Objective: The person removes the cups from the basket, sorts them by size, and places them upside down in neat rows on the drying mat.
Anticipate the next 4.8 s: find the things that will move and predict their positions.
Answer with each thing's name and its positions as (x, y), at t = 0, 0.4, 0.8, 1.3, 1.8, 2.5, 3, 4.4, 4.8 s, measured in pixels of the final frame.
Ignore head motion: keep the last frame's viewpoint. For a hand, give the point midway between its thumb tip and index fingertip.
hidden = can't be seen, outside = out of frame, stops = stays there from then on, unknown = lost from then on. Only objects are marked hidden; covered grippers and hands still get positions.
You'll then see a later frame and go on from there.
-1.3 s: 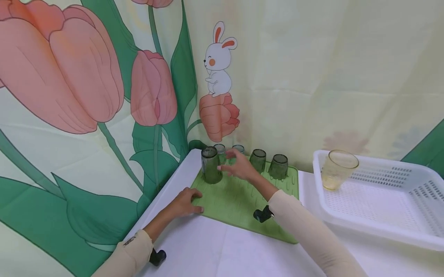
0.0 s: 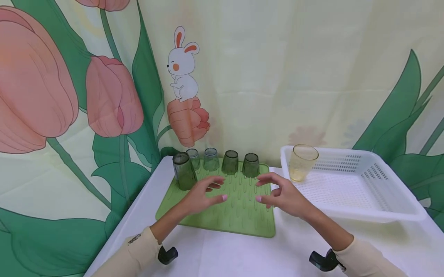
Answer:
tall yellow transparent cup: (302, 163) (302, 163) (302, 163) (302, 163) (302, 163) (303, 164) (306, 167) (297, 171) (293, 176)
left hand: (229, 189) (241, 182) (249, 176) (256, 169) (266, 165) (280, 161) (285, 160) (298, 160) (297, 167)
right hand: (259, 190) (290, 176) (310, 155) (317, 143) (313, 153) (310, 159) (311, 160) (304, 165) (302, 173)

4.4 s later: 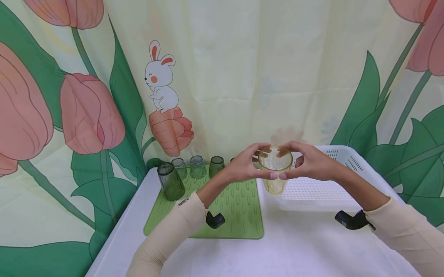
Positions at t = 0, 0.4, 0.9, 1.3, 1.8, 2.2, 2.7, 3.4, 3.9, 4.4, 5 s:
tall yellow transparent cup: (275, 170) (272, 176) (272, 177) (271, 178) (269, 180) (268, 184) (264, 188) (250, 188) (240, 185) (230, 178) (223, 178)
left hand: (276, 160) (275, 166) (274, 165) (272, 166) (260, 172) (253, 178) (246, 187) (241, 199) (231, 199) (211, 206) (189, 218)
right hand: (282, 164) (281, 171) (271, 196) (267, 203) (276, 202) (286, 198) (287, 188) (271, 176) (251, 172) (236, 168) (225, 167)

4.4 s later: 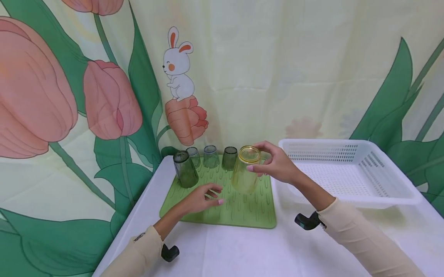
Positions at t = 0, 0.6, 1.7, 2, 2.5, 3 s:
tall yellow transparent cup: (246, 169) (238, 169) (214, 167) stops
left hand: (225, 196) (203, 206) (199, 209) stops
right hand: (252, 160) (240, 158) (215, 156) (212, 156) (212, 156) (215, 155)

